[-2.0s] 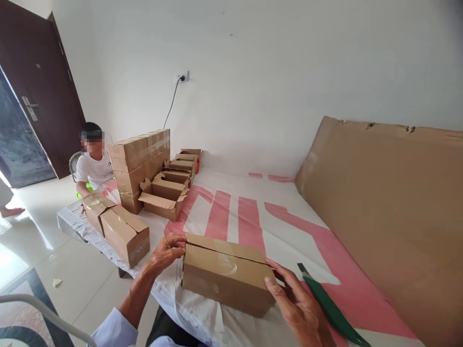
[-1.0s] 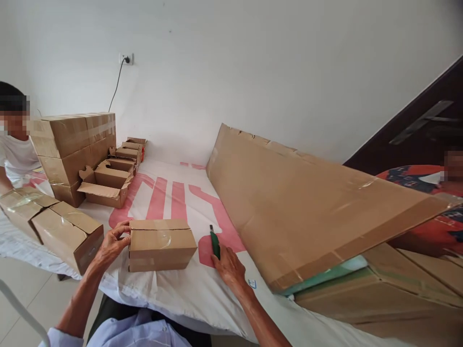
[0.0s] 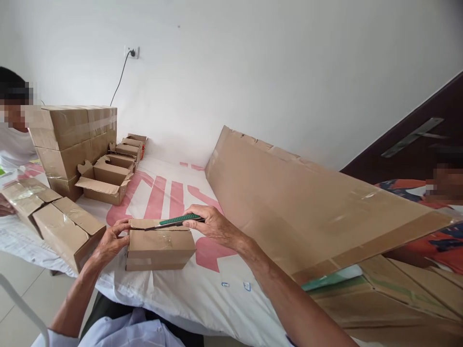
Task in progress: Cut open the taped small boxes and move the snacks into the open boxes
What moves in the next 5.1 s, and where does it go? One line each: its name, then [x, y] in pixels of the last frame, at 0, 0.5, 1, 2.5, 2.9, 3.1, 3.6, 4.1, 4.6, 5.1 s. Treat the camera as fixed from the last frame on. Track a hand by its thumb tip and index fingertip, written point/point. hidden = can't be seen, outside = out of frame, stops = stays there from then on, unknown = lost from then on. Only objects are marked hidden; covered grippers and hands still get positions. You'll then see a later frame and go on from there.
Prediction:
green utility knife: [181, 220] [178, 217] [175, 218] [214, 243] stops
left hand: [136, 238]/[140, 229] [135, 238]/[140, 229] [135, 236]/[139, 228] [142, 257]/[140, 210] [139, 257]/[139, 209] [136, 256]/[139, 209] [133, 244]/[135, 209] [132, 245]/[135, 207] [135, 263]/[135, 213] [143, 239]/[139, 214]
right hand: [184, 221]/[186, 226] [181, 218]/[184, 223] [176, 218]/[185, 229] [193, 258]/[188, 226] [185, 262]/[187, 227] [180, 264]/[187, 227] [172, 262]/[185, 223] [170, 254]/[183, 224] [169, 244]/[164, 232] [191, 229]/[181, 215]

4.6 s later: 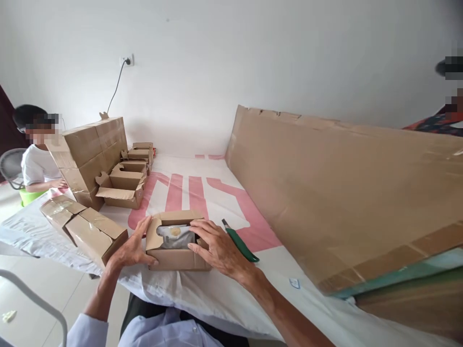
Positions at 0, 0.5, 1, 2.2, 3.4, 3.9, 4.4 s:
left hand: [158, 263]/[152, 215] [163, 240]/[156, 216] [139, 232]/[138, 218] [159, 248]/[149, 221] [159, 250]/[155, 228] [159, 247]/[153, 224] [160, 251]/[151, 222]
right hand: [190, 243]/[184, 231] [212, 225]/[199, 212] [225, 231]/[214, 225] [187, 239]/[182, 235] unknown

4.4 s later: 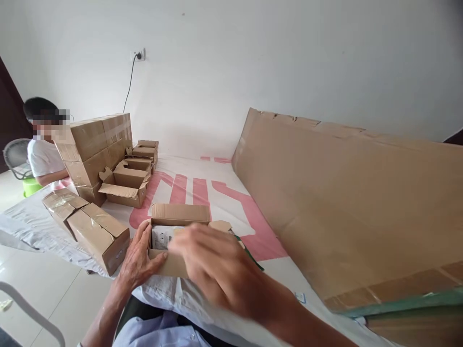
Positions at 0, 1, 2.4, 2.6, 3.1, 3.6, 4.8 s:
small cardboard box: [177, 241] [184, 242] [194, 247] stops
white Super Meal snack packet: [165, 237] [185, 234] [191, 195] [191, 196] [216, 199] [233, 200] [188, 196]
left hand: [163, 252]/[155, 222] [165, 250]/[154, 218] [177, 215]/[170, 199] [178, 214]/[170, 200] [179, 216]/[188, 205] [190, 228]/[213, 218] [171, 206]/[166, 197]

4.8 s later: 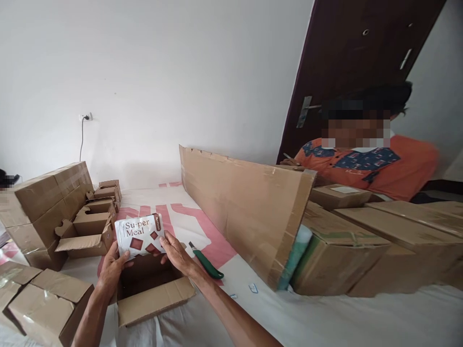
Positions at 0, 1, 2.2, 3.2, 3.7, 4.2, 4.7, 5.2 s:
white Super Meal snack packet: [140, 235] [140, 234] [139, 234] [140, 234] [132, 229] [130, 233] [148, 235] [117, 233]
right hand: [157, 236]/[156, 242] [159, 237]/[155, 235] [155, 235]/[152, 236] [154, 235]/[151, 236] [150, 233]/[149, 233] [147, 236]/[149, 235] [156, 244]/[156, 242] [126, 244]/[125, 237]

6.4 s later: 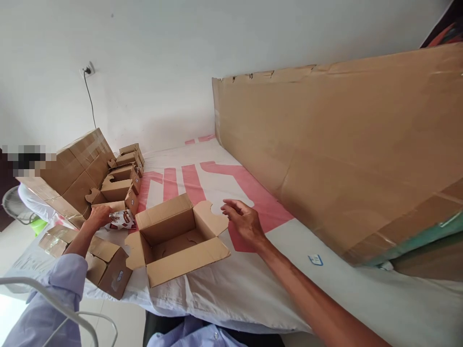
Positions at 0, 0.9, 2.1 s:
left hand: [111, 220]/[113, 218] [114, 215]/[115, 209] [124, 221]/[117, 222]
right hand: [223, 206]/[220, 203] [217, 222]/[210, 219] [215, 220]/[208, 220]

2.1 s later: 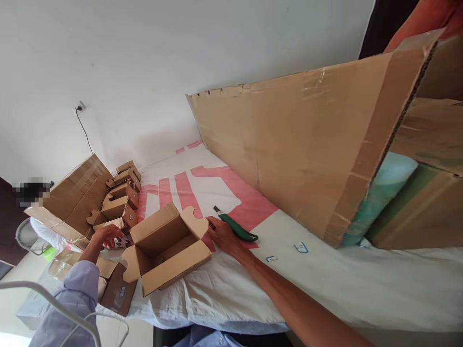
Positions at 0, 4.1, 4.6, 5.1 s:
white Super Meal snack packet: [116, 241] hidden [132, 216] [116, 219]
right hand: [207, 225]/[202, 227] [202, 219]/[193, 213] [207, 226]/[199, 223] [207, 230]/[201, 225]

